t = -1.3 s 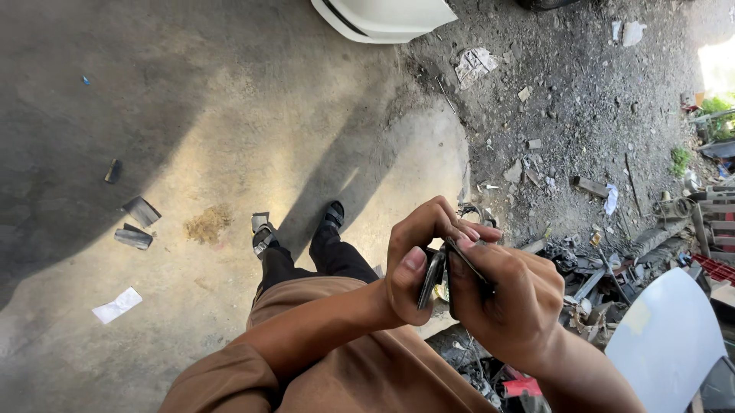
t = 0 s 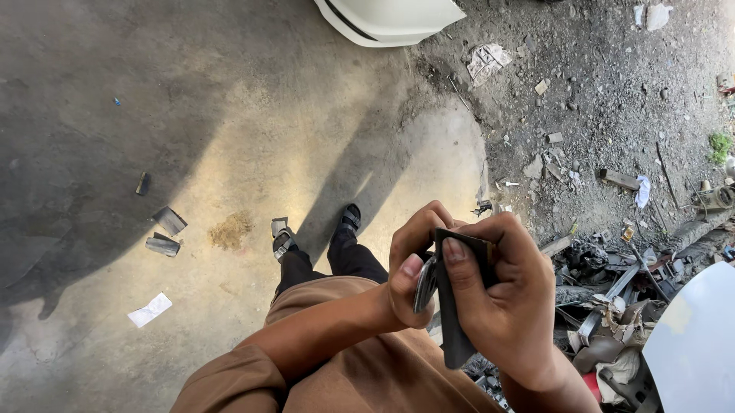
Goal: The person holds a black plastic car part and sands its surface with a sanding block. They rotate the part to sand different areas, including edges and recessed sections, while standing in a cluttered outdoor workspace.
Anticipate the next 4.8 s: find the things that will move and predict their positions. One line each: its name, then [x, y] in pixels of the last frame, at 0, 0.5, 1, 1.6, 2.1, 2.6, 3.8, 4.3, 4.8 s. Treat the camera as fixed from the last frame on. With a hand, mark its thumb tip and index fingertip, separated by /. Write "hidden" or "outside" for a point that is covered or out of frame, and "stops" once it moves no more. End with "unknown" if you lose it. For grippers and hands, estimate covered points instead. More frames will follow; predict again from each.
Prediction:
black plastic car part: [426, 282] [451, 252] [452, 252] [436, 242] [414, 252] [406, 226] [389, 274] [396, 277] [398, 283]
dark sandpaper sanding block: [456, 301] [438, 330] [440, 330] [432, 311] [442, 226] [461, 287] [413, 293] [422, 298] [421, 302]
left hand: [422, 258]/[448, 253] [412, 266]/[453, 251] [421, 268]/[455, 247] [413, 257]/[440, 244] [397, 236]/[433, 229] [330, 233]/[389, 215] [386, 256]/[415, 247] [387, 258]/[422, 251] [393, 260]/[429, 254]
right hand: [450, 247]/[456, 243] [441, 264]/[452, 257] [440, 263]/[452, 255] [425, 250]/[434, 240] [433, 165]/[448, 172] [448, 235]/[458, 229] [407, 243]/[416, 234] [413, 248]/[420, 238] [420, 256]/[429, 245]

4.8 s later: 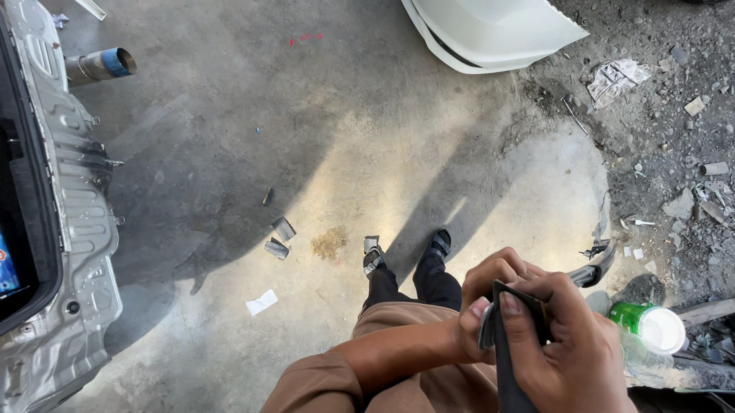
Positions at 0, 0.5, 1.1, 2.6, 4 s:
black plastic car part: [487, 324] [490, 318] [491, 318] [512, 289] [480, 234]
dark sandpaper sanding block: [511, 346] [520, 348] [518, 346] [492, 358] [496, 235]
left hand: [484, 301]/[523, 300] [481, 299]/[520, 293] [483, 297]/[519, 295] [479, 294]/[516, 290] [465, 207]/[501, 212]
right hand: [513, 300]/[524, 290] [516, 303]/[529, 294] [517, 301]/[527, 293] [495, 305]/[502, 300] [475, 213]/[485, 201]

